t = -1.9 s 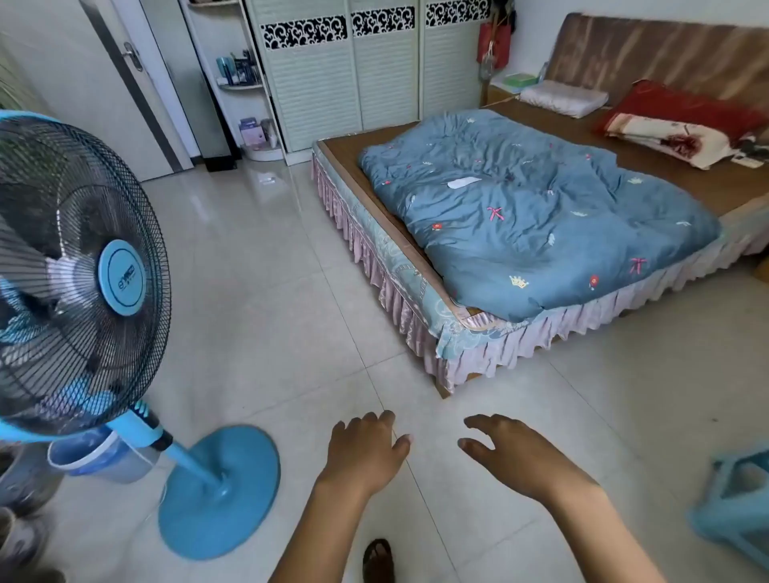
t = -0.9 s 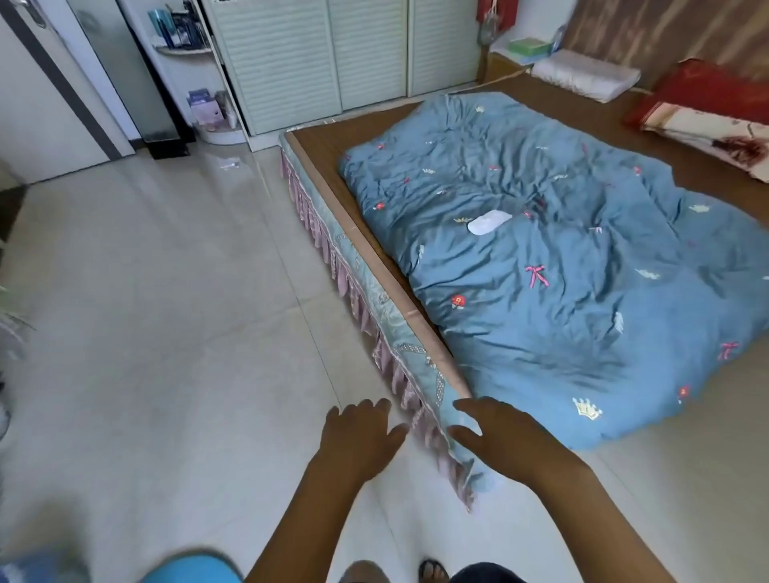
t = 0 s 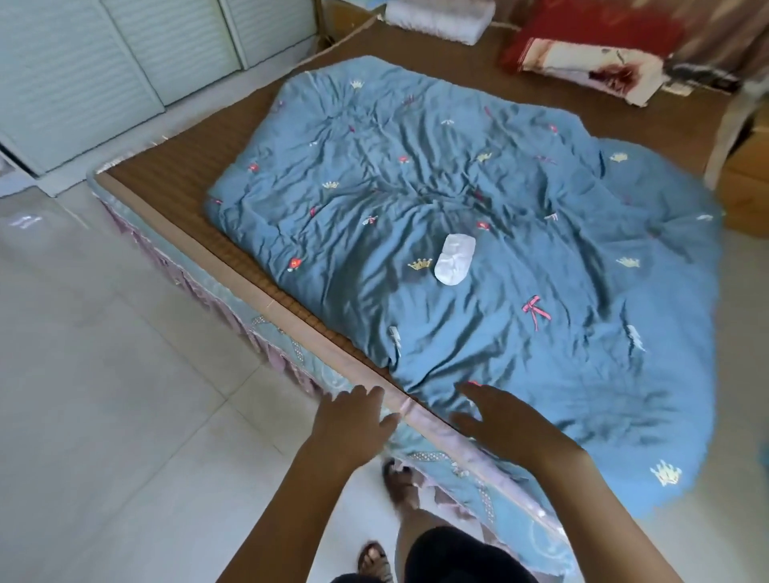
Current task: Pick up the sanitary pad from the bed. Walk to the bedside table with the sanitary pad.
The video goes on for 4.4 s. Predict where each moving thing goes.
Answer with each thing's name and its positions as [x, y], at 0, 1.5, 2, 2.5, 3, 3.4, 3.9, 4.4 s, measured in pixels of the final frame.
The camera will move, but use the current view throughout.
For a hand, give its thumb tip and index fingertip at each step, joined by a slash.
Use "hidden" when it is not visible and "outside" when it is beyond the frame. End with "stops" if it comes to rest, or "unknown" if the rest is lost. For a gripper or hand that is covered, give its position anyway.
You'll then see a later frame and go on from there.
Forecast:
white sanitary pad with floral side: [454, 258] [432, 247] [311, 252] [122, 264] [21, 217] outside outside outside
left hand: [400, 403]/[382, 391] [388, 260]/[376, 262] [263, 278]/[257, 278] [61, 284]/[65, 283] outside outside outside outside
right hand: [451, 404]/[452, 377] [437, 238]/[431, 240] [312, 227]/[300, 238] [124, 234]/[117, 247] [12, 187]/[10, 199] outside outside outside

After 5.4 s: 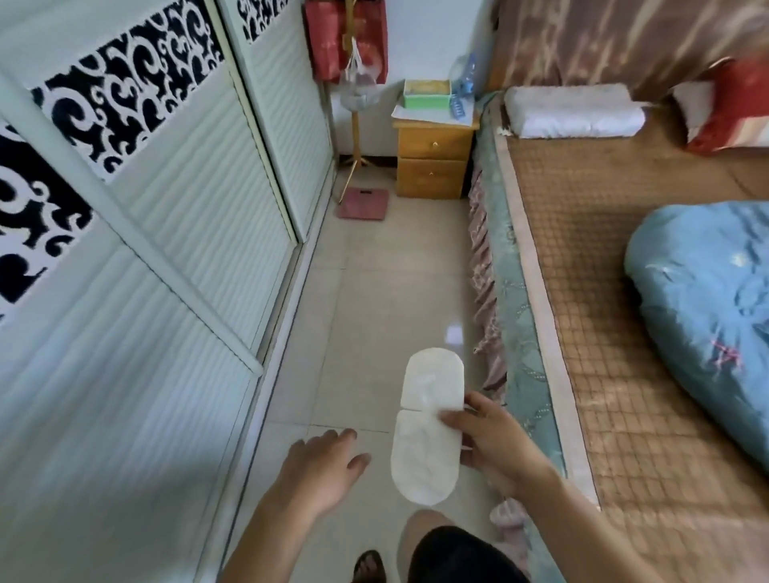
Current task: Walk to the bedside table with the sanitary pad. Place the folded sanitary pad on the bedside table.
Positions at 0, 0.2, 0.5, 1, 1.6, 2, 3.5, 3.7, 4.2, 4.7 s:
white sanitary pad with floral side: [429, 424] [430, 338] [447, 229] [437, 141] [443, 86] [454, 54] [436, 28] [436, 28] [434, 57] [425, 106]
left hand: [374, 438]/[360, 421] [387, 347]/[376, 340] [413, 235]/[403, 235] [409, 141]/[402, 149] [420, 89]/[415, 96] [434, 56]/[429, 65] [427, 27]/[435, 30] [433, 24]/[437, 31] [431, 54]/[429, 59] [418, 102]/[417, 105]
right hand: [440, 406]/[434, 389] [442, 326]/[438, 314] [455, 223]/[452, 216] [442, 133]/[440, 130] [450, 80]/[449, 79] [458, 48]/[458, 50] [444, 28]/[439, 18] [446, 30]/[438, 22] [440, 52]/[439, 55] [430, 106]/[432, 108]

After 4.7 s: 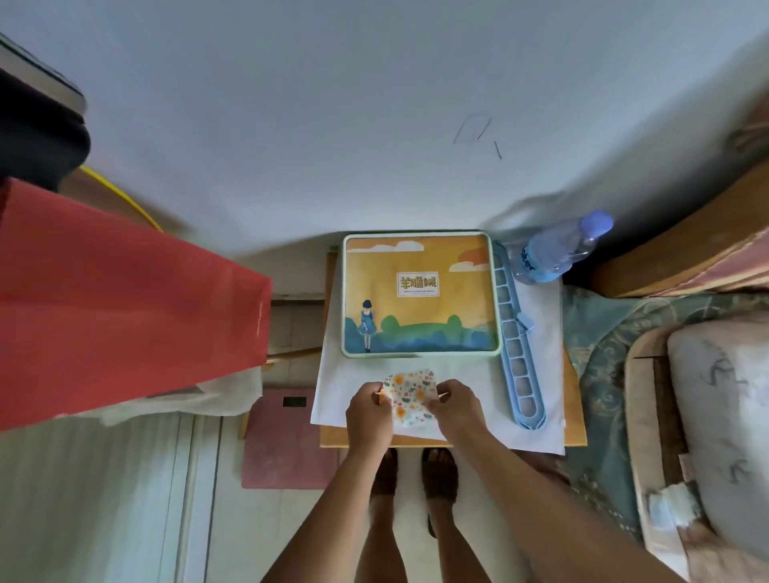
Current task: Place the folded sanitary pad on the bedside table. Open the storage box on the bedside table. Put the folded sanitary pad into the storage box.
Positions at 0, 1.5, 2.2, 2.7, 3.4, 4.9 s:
white sanitary pad with floral side: [410, 397] [402, 402] [402, 402] [402, 402] [407, 398] [423, 409]
yellow illustrated storage box lid: [419, 293] [418, 297] [418, 283] [421, 308] [564, 375] [565, 386]
left hand: [386, 396]/[384, 386] [360, 298]/[351, 286] [363, 297]/[361, 285] [347, 314]/[338, 304] [395, 404]/[385, 393] [411, 407]/[391, 390]
right hand: [427, 401]/[431, 397] [487, 292]/[496, 291] [466, 277]/[495, 257] [490, 342]/[499, 280] [594, 457]/[637, 422] [548, 467]/[535, 473]

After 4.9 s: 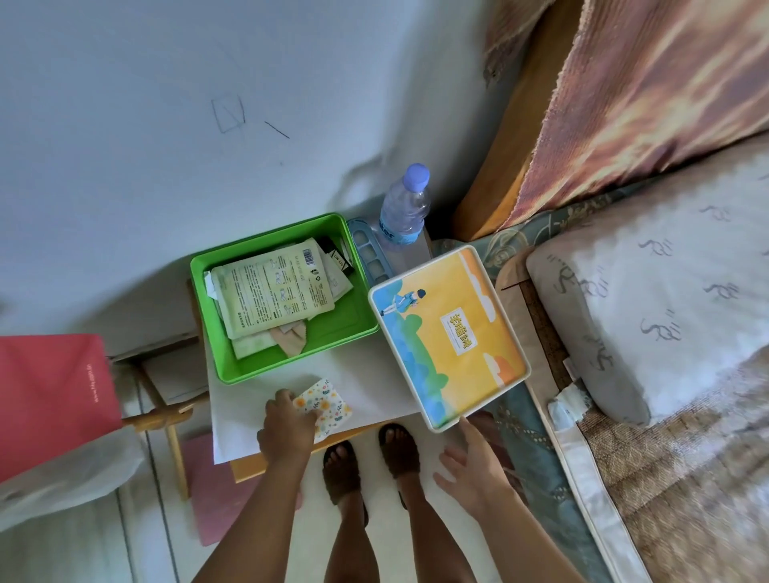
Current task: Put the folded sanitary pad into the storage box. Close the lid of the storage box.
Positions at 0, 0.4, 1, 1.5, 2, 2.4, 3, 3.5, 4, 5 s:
white sanitary pad with floral side: [321, 409] [304, 412] [285, 307] [287, 323] [287, 323] [287, 323] hidden hidden hidden hidden
yellow illustrated storage box lid: [448, 337] [450, 337] [450, 337] [450, 337] [450, 338] [403, 331] [303, 321] [294, 297] stops
left hand: [316, 409]/[293, 399] [296, 408]/[292, 410] [269, 310]/[257, 295] [358, 348]/[362, 353] [410, 347]/[412, 350] [355, 367]/[357, 357] [230, 375]/[218, 367] [217, 368]/[205, 357] [218, 354]/[206, 355] [231, 313]/[185, 302]
right hand: [450, 418]/[448, 426] [394, 450]/[388, 458] [363, 388]/[362, 371] [388, 393]/[388, 379] [443, 396]/[440, 371] [452, 393]/[472, 374] [383, 336]/[388, 316] [380, 296]/[376, 272] [365, 287]/[375, 285] [356, 275]/[377, 248]

